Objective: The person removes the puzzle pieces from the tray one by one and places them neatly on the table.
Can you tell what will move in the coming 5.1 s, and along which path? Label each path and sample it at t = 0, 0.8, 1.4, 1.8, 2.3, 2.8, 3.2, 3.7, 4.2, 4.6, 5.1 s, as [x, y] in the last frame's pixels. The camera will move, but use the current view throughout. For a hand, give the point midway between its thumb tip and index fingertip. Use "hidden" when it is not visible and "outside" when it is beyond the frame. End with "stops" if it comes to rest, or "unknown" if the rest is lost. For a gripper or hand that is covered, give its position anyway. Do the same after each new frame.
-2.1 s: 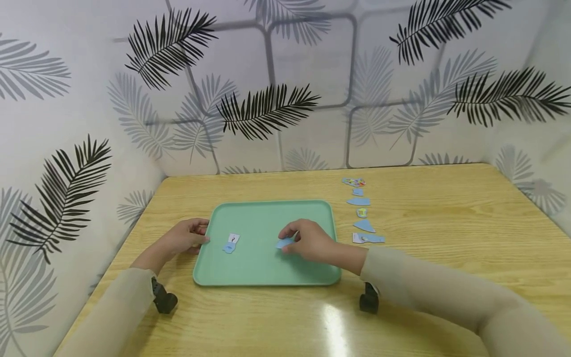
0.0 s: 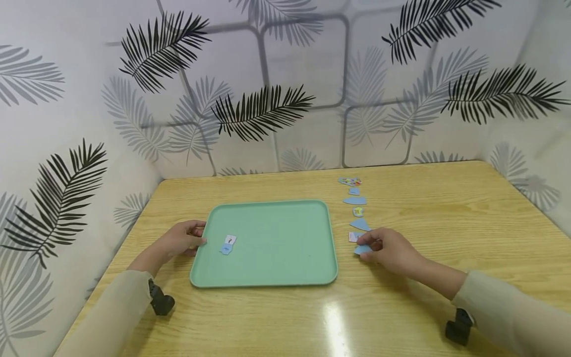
right hand: [354, 246] [356, 248] [354, 244] [343, 235] [304, 231] [268, 239] [248, 241] [235, 238] [232, 238] stops

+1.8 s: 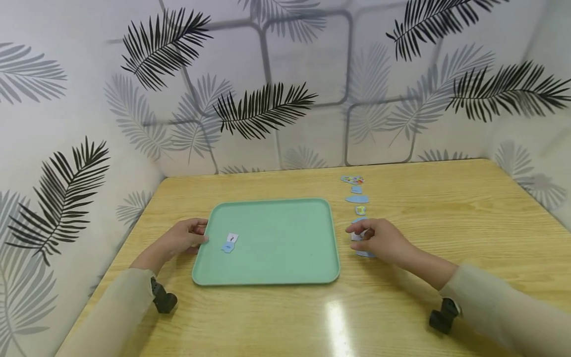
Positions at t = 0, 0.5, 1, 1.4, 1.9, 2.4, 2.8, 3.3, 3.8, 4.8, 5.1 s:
blue and white oblong puzzle piece: [230, 243] [230, 243] [230, 243] [230, 243] [230, 243] [230, 243] [231, 242] [231, 242] [230, 243] [249, 241] [267, 235]
right hand: [345, 234] [307, 230] [270, 237] [250, 240] [237, 236] [234, 237] [233, 238] [234, 241] [234, 243] [249, 240] [264, 236]

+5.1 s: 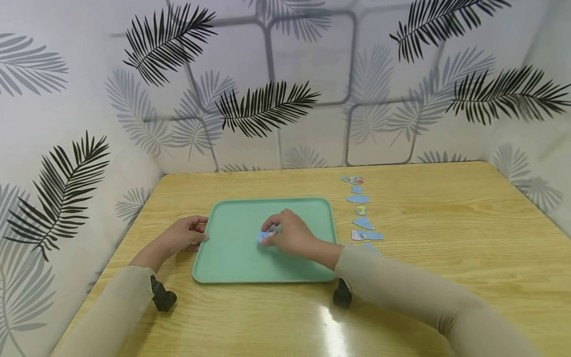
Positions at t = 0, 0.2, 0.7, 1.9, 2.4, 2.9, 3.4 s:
blue and white oblong puzzle piece: [268, 234] [281, 231] [307, 235] [367, 251] [374, 259] [376, 266] [376, 267]
right hand: [265, 234] [277, 232] [302, 232] [355, 246] [362, 256] [364, 261] [364, 262]

